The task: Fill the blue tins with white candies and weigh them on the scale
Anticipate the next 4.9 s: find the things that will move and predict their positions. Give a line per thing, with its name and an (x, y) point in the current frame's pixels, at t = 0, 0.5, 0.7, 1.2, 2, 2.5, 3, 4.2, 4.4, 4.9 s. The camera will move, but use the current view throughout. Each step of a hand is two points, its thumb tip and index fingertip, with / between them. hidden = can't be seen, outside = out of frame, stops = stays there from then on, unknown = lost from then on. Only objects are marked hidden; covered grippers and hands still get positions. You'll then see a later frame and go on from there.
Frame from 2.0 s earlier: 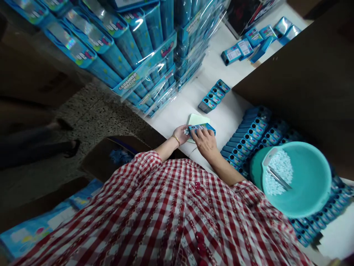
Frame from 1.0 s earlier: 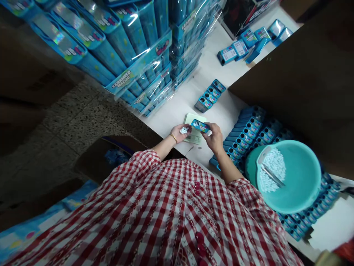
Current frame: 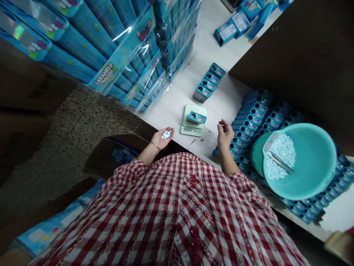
blue candy tin: (196, 117) (196, 117) (196, 117) (196, 117) (195, 117) (195, 118) (195, 118) (199, 103) stops
handful of white candies: (166, 135) (170, 135) (177, 140) (177, 129) (163, 135) (159, 135) hidden (186, 125) (186, 122) (176, 125)
left hand: (166, 129)/(169, 127) (172, 131)/(175, 126) (180, 137)/(184, 131) (180, 127)/(184, 120) (165, 132)/(168, 126) (160, 132)/(162, 128) (180, 116)/(181, 115) (189, 120)/(193, 118) (187, 116)/(191, 113) (177, 121)/(181, 117)
right hand: (219, 125)/(221, 120) (199, 131)/(196, 126) (184, 139)/(181, 134) (194, 118)/(191, 116) (202, 118)/(201, 118) (194, 124)/(198, 109) (196, 122)/(197, 115) (191, 128)/(189, 127) (192, 122)/(189, 123) (233, 124)/(229, 120)

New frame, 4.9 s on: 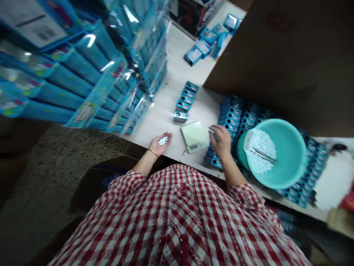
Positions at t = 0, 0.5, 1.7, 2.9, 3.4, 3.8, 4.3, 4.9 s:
handful of white candies: (163, 140) (175, 147) (173, 150) (163, 151) (174, 165) (177, 162) (176, 153) (172, 156)
pale green digital scale: (194, 137) (194, 137) (186, 141) (192, 142) stops
left hand: (164, 136)/(167, 132) (177, 141)/(180, 141) (176, 145)/(177, 145) (164, 146)/(167, 145) (177, 157)/(181, 158) (179, 155)/(183, 156) (178, 146)/(183, 144) (174, 149)/(179, 147)
right hand: (212, 131)/(209, 128) (218, 151)/(215, 147) (196, 152)/(199, 143) (213, 144)/(210, 139) (180, 166)/(175, 161) (181, 163)/(177, 161) (192, 143)/(189, 141) (195, 148)/(189, 142)

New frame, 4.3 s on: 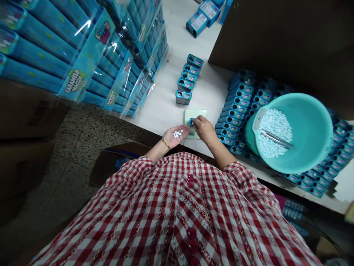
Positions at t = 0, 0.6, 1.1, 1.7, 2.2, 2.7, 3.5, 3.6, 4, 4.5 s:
handful of white candies: (178, 134) (174, 138) (175, 146) (178, 140) (173, 140) (171, 147) hidden hidden hidden (176, 140)
left hand: (179, 127)/(185, 125) (176, 131)/(181, 129) (179, 138)/(187, 136) (182, 133)/(188, 131) (177, 134)/(184, 131) (175, 140)/(179, 139) (174, 134)/(184, 133) (175, 135)/(184, 134) (176, 136)/(185, 135) (176, 132)/(184, 132)
right hand: (194, 124)/(192, 122) (198, 129)/(191, 124) (180, 147)/(176, 144) (185, 139)/(182, 138) (188, 136)/(184, 132) (178, 147)/(175, 145) (175, 147)/(172, 143) unknown

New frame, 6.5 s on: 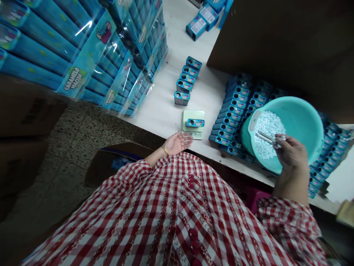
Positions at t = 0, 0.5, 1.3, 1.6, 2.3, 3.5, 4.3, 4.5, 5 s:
blue candy tin: (220, 140) (220, 140) (220, 140) (220, 140) (220, 140) (220, 140) (217, 141) (216, 141) (197, 127)
handful of white candies: hidden hidden (172, 144) (174, 143) (165, 141) (170, 114) (170, 130) (168, 131) (170, 133)
left hand: (181, 131)/(190, 134) (192, 128)/(195, 130) (174, 138)/(176, 139) (176, 138)/(179, 137) (167, 136)/(169, 135) (174, 111)/(172, 109) (175, 125)/(177, 123) (173, 127)/(175, 125) (172, 128)/(176, 125)
right hand: (271, 136)/(273, 137) (189, 140)/(183, 136) (203, 141)/(201, 137) (202, 141)/(201, 141) (200, 127)/(203, 117) (191, 110)/(192, 102) (220, 144)/(218, 139) (219, 146)/(217, 138) (200, 132)/(199, 123)

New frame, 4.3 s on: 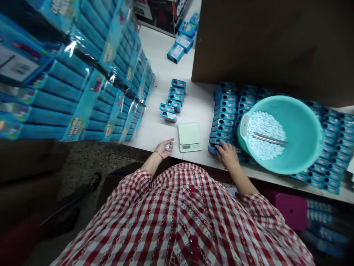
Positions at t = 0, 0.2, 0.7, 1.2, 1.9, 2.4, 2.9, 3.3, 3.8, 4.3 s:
blue candy tin: (215, 150) (214, 150) (192, 141) (190, 137) (190, 137) (181, 136) (182, 134) (190, 134) (167, 122) (167, 122)
handful of white candies: (168, 147) (165, 149) (168, 151) (168, 158) (168, 163) (170, 143) (171, 142) (171, 140) (170, 155) hidden
left hand: (171, 141)/(173, 139) (169, 144)/(171, 142) (169, 145)/(172, 142) (168, 151)/(175, 149) (172, 154)/(174, 155) (168, 137)/(172, 136) unknown
right hand: (218, 152)/(216, 147) (217, 154)/(214, 146) (195, 145)/(192, 136) (172, 160)/(167, 156) (174, 163)/(170, 160) (186, 141)/(183, 134) (177, 144)/(171, 139) (191, 137)/(191, 131) (182, 156)/(177, 150) (173, 161)/(170, 160)

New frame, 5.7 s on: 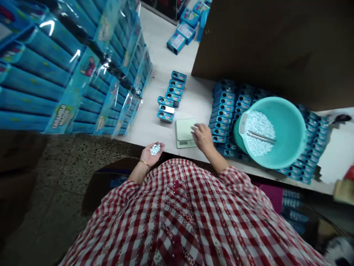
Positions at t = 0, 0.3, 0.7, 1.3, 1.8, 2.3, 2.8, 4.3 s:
blue candy tin: (219, 139) (216, 139) (190, 134) stops
handful of white candies: (155, 149) (165, 147) (167, 151) (160, 152) (169, 157) (177, 143) (177, 140) (168, 160)
left hand: (155, 145)/(157, 143) (165, 143)/(168, 142) (167, 146)/(171, 142) (160, 147)/(164, 144) (172, 150)/(175, 147) (178, 138)/(183, 134) (179, 135)/(183, 132) (169, 153)/(175, 150)
right hand: (192, 133)/(191, 128) (218, 145)/(215, 143) (191, 137)/(188, 136) (206, 141)/(207, 134) (174, 157)/(170, 151) (184, 140)/(181, 138) (188, 135)/(184, 132) (174, 158)/(171, 157)

